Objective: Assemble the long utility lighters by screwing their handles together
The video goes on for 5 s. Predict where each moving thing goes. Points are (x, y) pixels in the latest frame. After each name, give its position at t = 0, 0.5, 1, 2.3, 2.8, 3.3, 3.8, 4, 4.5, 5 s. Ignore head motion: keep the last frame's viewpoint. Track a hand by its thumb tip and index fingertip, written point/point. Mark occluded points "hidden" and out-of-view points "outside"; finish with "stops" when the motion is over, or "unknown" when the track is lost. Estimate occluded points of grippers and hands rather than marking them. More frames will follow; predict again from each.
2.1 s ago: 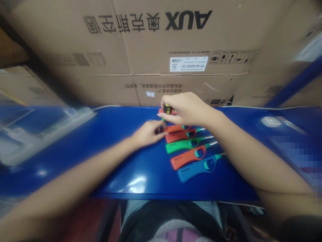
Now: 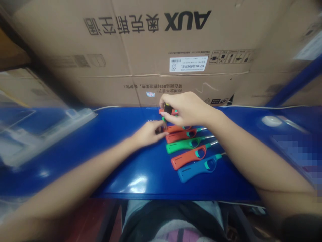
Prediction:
black and yellow screwdriver: (168, 110) (166, 112) (167, 110) (189, 99) (190, 98) (190, 98) (190, 98) (190, 98) (224, 91) (226, 119)
left hand: (168, 133)/(164, 132) (168, 133)/(164, 132) (168, 133)/(164, 132) (167, 126)/(162, 127) (149, 115)/(145, 119) (157, 116)/(154, 117) (165, 123)/(162, 118) (165, 124)/(162, 119) (193, 163)/(191, 143) (187, 172)/(198, 153)
right hand: (165, 116)/(160, 108) (165, 117)/(162, 112) (168, 116)/(161, 109) (187, 105)/(185, 101) (189, 104)/(186, 101) (188, 104)/(187, 101) (188, 104)/(187, 101) (188, 104)/(186, 101) (217, 95)/(218, 95) (225, 121)/(221, 117)

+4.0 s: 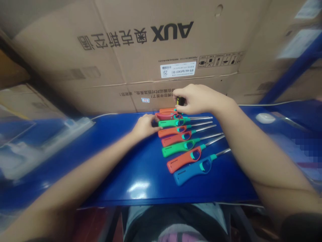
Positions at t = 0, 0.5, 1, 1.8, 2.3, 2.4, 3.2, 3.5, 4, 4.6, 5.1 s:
black and yellow screwdriver: (180, 103) (214, 93) (219, 119) stops
blue utility lighter: (198, 167) (200, 167) (193, 166) (183, 170) (177, 185) (178, 186) (178, 204) (166, 188) (173, 175) stops
orange utility lighter: (190, 156) (191, 156) (188, 153) (178, 153) (178, 153) (178, 153) (178, 153) (178, 153) (180, 154) (182, 154) (161, 163)
green utility lighter: (184, 146) (188, 145) (181, 143) (175, 143) stops
left hand: (162, 128)/(158, 123) (188, 165)/(186, 145) (183, 174)/(193, 155) (170, 173)/(175, 166) (164, 189)/(168, 182) (176, 197)/(169, 182) (172, 211)/(170, 205) (166, 193)/(162, 189) (182, 178)/(176, 168) (182, 161)/(174, 157) (165, 161)/(158, 165)
right hand: (180, 108)/(179, 105) (208, 97)/(210, 96) (219, 121)/(216, 117) (194, 170)/(196, 169) (190, 188)/(196, 186) (188, 191)/(194, 189) (191, 207)/(200, 202) (198, 183)/(205, 181) (192, 161)/(194, 157) (189, 156)/(189, 154) (204, 155)/(209, 158)

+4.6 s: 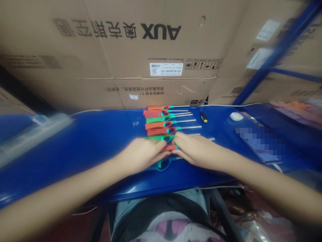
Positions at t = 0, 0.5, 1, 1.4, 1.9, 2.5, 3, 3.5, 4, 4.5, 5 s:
orange utility lighter: (170, 147) (151, 156) (155, 153) stops
green utility lighter: (164, 138) (164, 138) (165, 139) (167, 151) (169, 169) (167, 189) (155, 171) (158, 140) stops
red utility lighter: (168, 131) (168, 131) (168, 131) (168, 131) (168, 131) (168, 131) (168, 131) (168, 131) (167, 128) (162, 176) (141, 176)
left hand: (169, 154)/(162, 152) (154, 155)/(147, 160) (161, 148)/(160, 142) (166, 153)/(156, 154) (165, 171)/(155, 171) (166, 194)/(168, 196) (149, 175)/(153, 174) (164, 140)/(159, 144) (165, 137)/(162, 128) (159, 183)/(152, 181) (137, 182)/(138, 176)
right hand: (176, 149)/(176, 148) (189, 148)/(193, 151) (174, 139)/(175, 136) (171, 153)/(178, 152) (176, 172)/(184, 172) (174, 193)/(182, 190) (185, 165)/(191, 166) (181, 126)/(181, 126) (177, 128)/(173, 126) (171, 180)/(179, 174) (183, 172)/(190, 172)

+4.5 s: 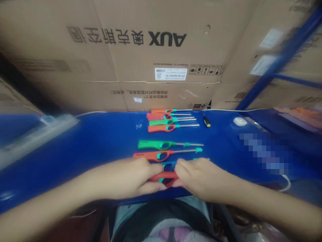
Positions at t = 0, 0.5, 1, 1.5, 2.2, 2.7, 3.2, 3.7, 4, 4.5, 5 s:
red utility lighter: (166, 178) (145, 177) (163, 135) (161, 135) stops
orange utility lighter: (167, 128) (167, 128) (167, 128) (170, 127) (157, 152) (159, 132) (162, 129) stops
green utility lighter: (167, 122) (167, 122) (167, 122) (167, 122) (167, 122) (167, 122) (168, 121) (169, 117) (167, 135) (151, 143) (164, 122)
left hand: (162, 185)/(155, 184) (140, 183)/(141, 178) (163, 135)/(156, 137) (167, 135)/(165, 128) (154, 154)/(145, 156) (160, 134)/(152, 136) (167, 127)/(158, 132) (163, 119)/(160, 113) (164, 143)/(159, 134) (146, 153)/(143, 146) (166, 125)/(159, 124)
right hand: (174, 183)/(182, 178) (187, 176)/(193, 175) (180, 125)/(180, 124) (172, 131)/(171, 125) (192, 149)/(195, 152) (185, 135)/(186, 136) (177, 122)/(179, 125) (179, 116)/(177, 114) (177, 140)/(179, 138) (190, 145)/(196, 147) (173, 118)/(172, 116)

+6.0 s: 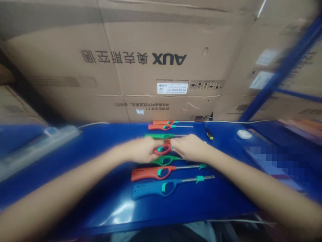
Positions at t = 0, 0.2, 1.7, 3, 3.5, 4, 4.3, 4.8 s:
red utility lighter: (162, 149) (145, 150) (153, 154) (155, 157) (165, 130) (162, 131) stops
orange utility lighter: (165, 127) (165, 127) (165, 127) (165, 127) (166, 124) (167, 122) (155, 121) (152, 123)
left hand: (161, 154)/(162, 154) (148, 160)/(151, 160) (147, 158)/(146, 157) (178, 148)/(166, 157) (172, 127)/(167, 133) (169, 127)/(167, 118) (158, 124)/(155, 126) (155, 127)/(149, 128)
right hand: (171, 147)/(174, 146) (184, 153)/(188, 154) (186, 151)/(193, 151) (178, 151)/(180, 149) (174, 126)/(174, 124) (175, 122)/(173, 119) (176, 120)/(176, 121) (183, 118)/(180, 117)

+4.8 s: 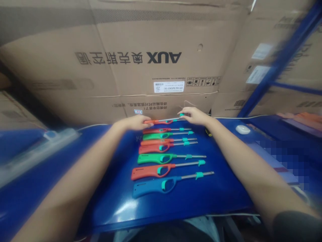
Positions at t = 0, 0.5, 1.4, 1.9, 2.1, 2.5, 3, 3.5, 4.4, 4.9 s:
orange utility lighter: (150, 122) (151, 123) (161, 127) stops
orange utility lighter: (167, 121) (167, 121) (167, 121) (166, 122) (164, 120) (163, 121) (153, 119) (152, 121) (161, 121) (160, 121)
left hand: (153, 127)/(147, 128) (155, 126)/(148, 128) (159, 125)/(161, 124) (156, 125)/(159, 119) (162, 126)/(161, 119) (163, 125)/(157, 124) (154, 122)/(148, 123) (153, 124)/(147, 124) (152, 123)/(154, 119) (161, 160)/(159, 154)
right hand: (181, 117)/(178, 116) (180, 121)/(175, 121) (177, 120)/(175, 120) (176, 122)/(175, 121) (168, 123)/(170, 122) (168, 123)/(171, 124) (187, 114)/(180, 112) (180, 122)/(179, 122) (179, 123)/(177, 123) (174, 145)/(175, 147)

